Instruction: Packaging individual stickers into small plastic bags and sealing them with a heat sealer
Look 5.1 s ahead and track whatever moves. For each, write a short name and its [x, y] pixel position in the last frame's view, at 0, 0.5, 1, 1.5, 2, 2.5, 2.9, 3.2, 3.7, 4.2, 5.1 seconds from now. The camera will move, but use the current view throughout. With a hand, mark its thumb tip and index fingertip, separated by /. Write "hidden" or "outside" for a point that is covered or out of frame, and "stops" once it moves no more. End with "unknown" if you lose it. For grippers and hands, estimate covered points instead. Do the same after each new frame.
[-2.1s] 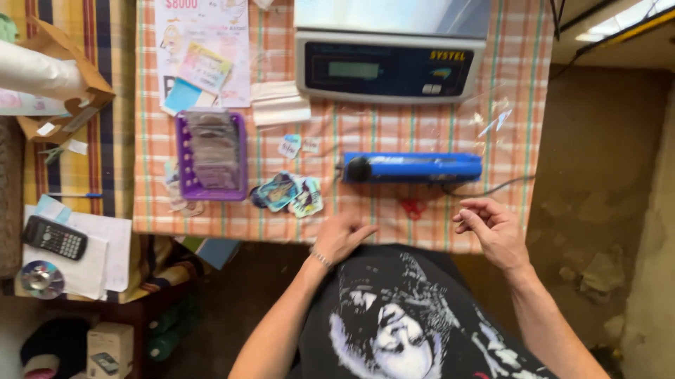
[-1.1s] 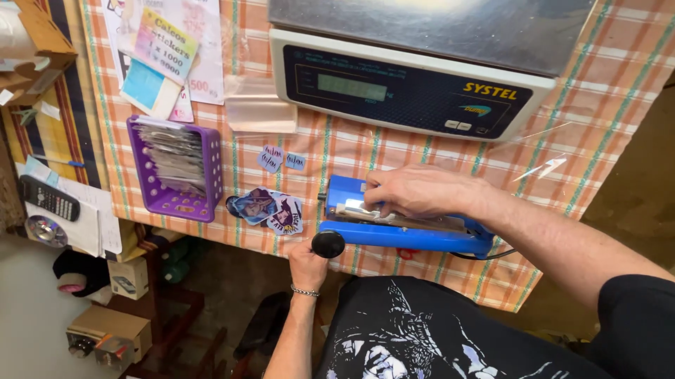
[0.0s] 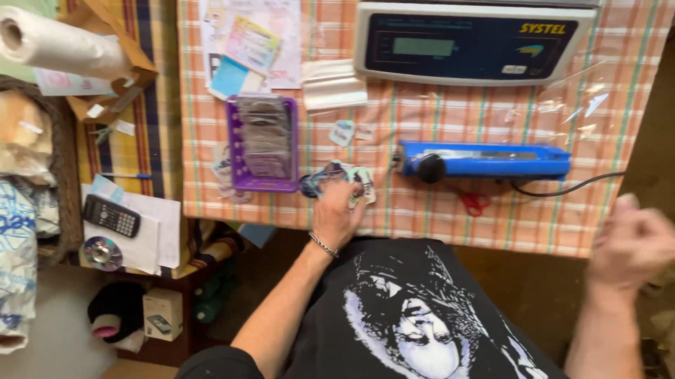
holographic portrait sticker: [331, 176] [343, 186] [340, 194] [340, 194] [340, 194] [340, 194] [340, 194] [340, 194] [340, 194] [340, 188] [339, 180]
clear plastic bag: [586, 98] [586, 98] [586, 98] [586, 98] [575, 101] [632, 167] [597, 153] [551, 124] [453, 145] [433, 195] [425, 194]
left hand: [369, 198]/[365, 196] [338, 194]/[335, 170] [340, 104]/[343, 91] [333, 107]/[327, 105] [354, 154]/[343, 140] [586, 207]/[625, 120] [584, 155]/[573, 159] [495, 137]/[504, 139] [391, 173]/[383, 176] [424, 199]/[419, 207] [333, 196]/[328, 175]
right hand: [610, 190]/[611, 227] [436, 247]/[433, 246] [483, 241]/[479, 242] [507, 244]/[503, 245] [567, 117]/[598, 104] [669, 164]/[651, 160] outside [641, 109]/[632, 126] [523, 139]/[513, 139] [465, 176]/[451, 177] [468, 214]/[462, 217]

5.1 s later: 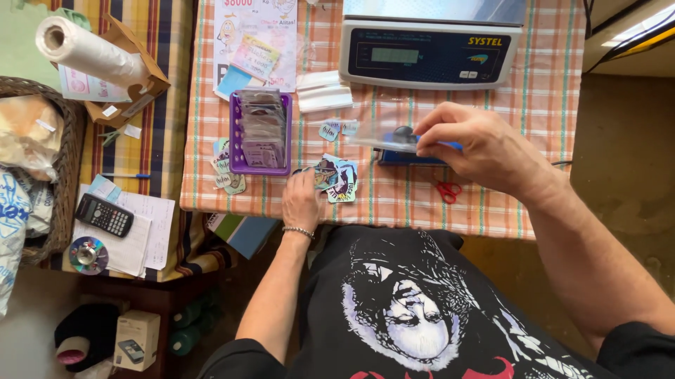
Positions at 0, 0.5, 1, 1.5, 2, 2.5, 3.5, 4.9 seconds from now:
holographic portrait sticker: [324, 176] [322, 178] [329, 186] [415, 118] [402, 163] [388, 155] [406, 168] [406, 141]
clear plastic bag: [388, 135] [400, 152] [401, 154] [395, 172] [406, 163] [397, 145] [407, 169] [407, 147]
left hand: [318, 191]/[313, 169] [320, 196]/[310, 169] [313, 178]/[316, 175] [376, 112]/[373, 103] [395, 150]/[388, 152] [388, 169]/[381, 142] [389, 171]/[385, 172] [379, 160]/[378, 168]
right hand: [423, 147]/[418, 149] [431, 158]/[428, 158] [426, 160]/[428, 162] [416, 169]/[417, 169] [419, 158]/[422, 156] [437, 123]/[438, 130] [434, 173]/[423, 177] [429, 157]/[425, 162]

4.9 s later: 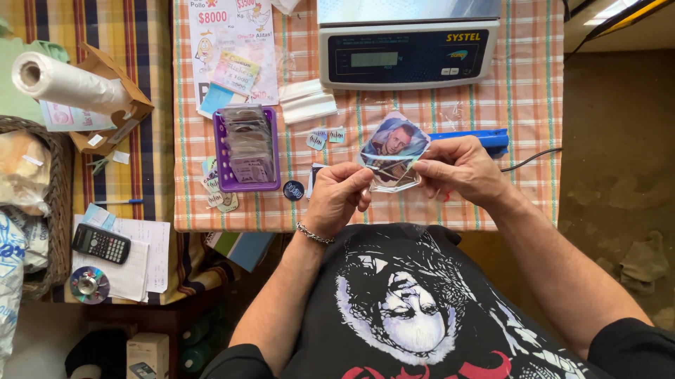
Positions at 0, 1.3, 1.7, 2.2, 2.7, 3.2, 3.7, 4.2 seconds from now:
blue heat sealer: [448, 142] [448, 142] [448, 142] [448, 142] [441, 154] [437, 149] stops
holographic portrait sticker: [393, 151] [299, 154] [369, 174] [414, 164] [422, 163] stops
clear plastic bag: [393, 158] [301, 141] [369, 163] [415, 161] [422, 161] stops
left hand: [368, 171]/[368, 178] [300, 162]/[301, 173] [367, 182]/[372, 186] [413, 173]/[418, 182] [422, 170]/[425, 173] [423, 170]/[427, 171] [413, 170]/[417, 179] [410, 168]/[416, 171]
right hand: [417, 165]/[414, 169] [334, 113]/[331, 110] [388, 128]/[383, 121] [402, 121]/[392, 111] [387, 156]/[381, 150] [380, 153]/[377, 146] stops

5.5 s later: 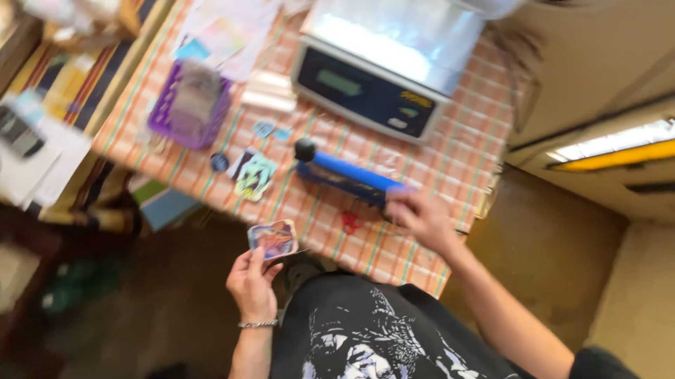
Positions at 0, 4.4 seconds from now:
holographic portrait sticker: [274, 240] [257, 237]
clear plastic bag: [274, 240] [257, 237]
left hand: [259, 249]/[262, 252] [250, 231]/[247, 232]
right hand: [393, 205]/[390, 195] [465, 300]/[458, 303]

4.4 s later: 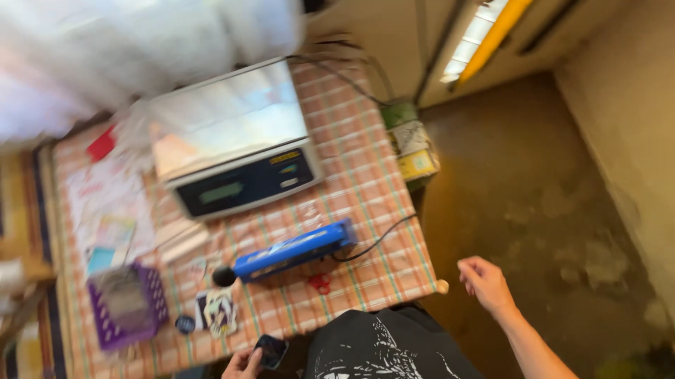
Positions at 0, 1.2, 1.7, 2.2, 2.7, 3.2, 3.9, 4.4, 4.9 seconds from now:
holographic portrait sticker: [270, 351] outside [237, 372] [250, 336] [267, 346] [257, 290] [291, 266] [297, 261] [300, 259]
clear plastic bag: [270, 351] outside [239, 370] [252, 334] [269, 343] [259, 289] [290, 265] [297, 259] [299, 257]
left hand: [260, 351]/[259, 353] outside outside [231, 350]/[233, 352] [264, 354]/[264, 359] [258, 295]/[256, 295] [295, 270]/[297, 271] [301, 266]/[304, 266] [293, 269]/[297, 270]
right hand: [459, 267]/[457, 273] [296, 226]/[300, 226] [359, 190]/[356, 176] [279, 327]/[263, 307] [277, 325]/[274, 320] [225, 269]/[215, 249] [227, 275]/[220, 268] [232, 273]/[225, 267] [233, 271]/[230, 262]

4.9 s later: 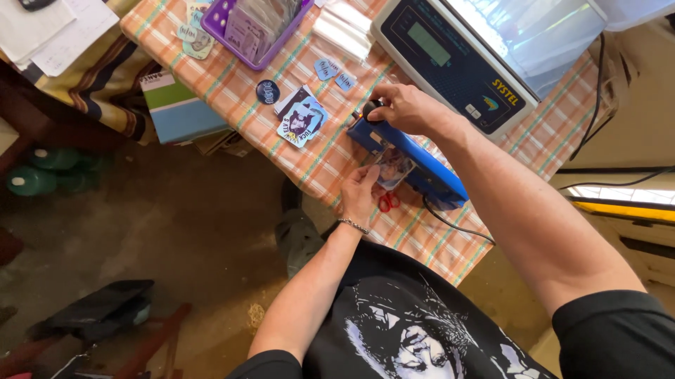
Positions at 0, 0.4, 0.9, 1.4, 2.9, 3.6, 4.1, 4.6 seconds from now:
blue heat sealer: [411, 156] [411, 156] [410, 162] [425, 153] stops
holographic portrait sticker: [391, 168] [392, 169] [346, 198] [290, 170] hidden hidden hidden hidden
clear plastic bag: [392, 167] [392, 168] [346, 198] [290, 170] hidden hidden hidden hidden
clear plastic bag: hidden hidden hidden hidden hidden [545, 176] [452, 182] [412, 151]
left hand: [379, 168]/[376, 171] [379, 173]/[377, 176] [342, 209]/[342, 210] [277, 181]/[275, 181] outside [286, 177]/[289, 173] [448, 197]/[459, 165] [392, 136]/[396, 126]
right hand: [368, 116]/[370, 106] [368, 115]/[370, 105] [370, 117]/[371, 105] [337, 136]/[354, 97] [357, 240]/[357, 237] [537, 194]/[532, 194] [465, 190]/[459, 185] [406, 181]/[442, 148]

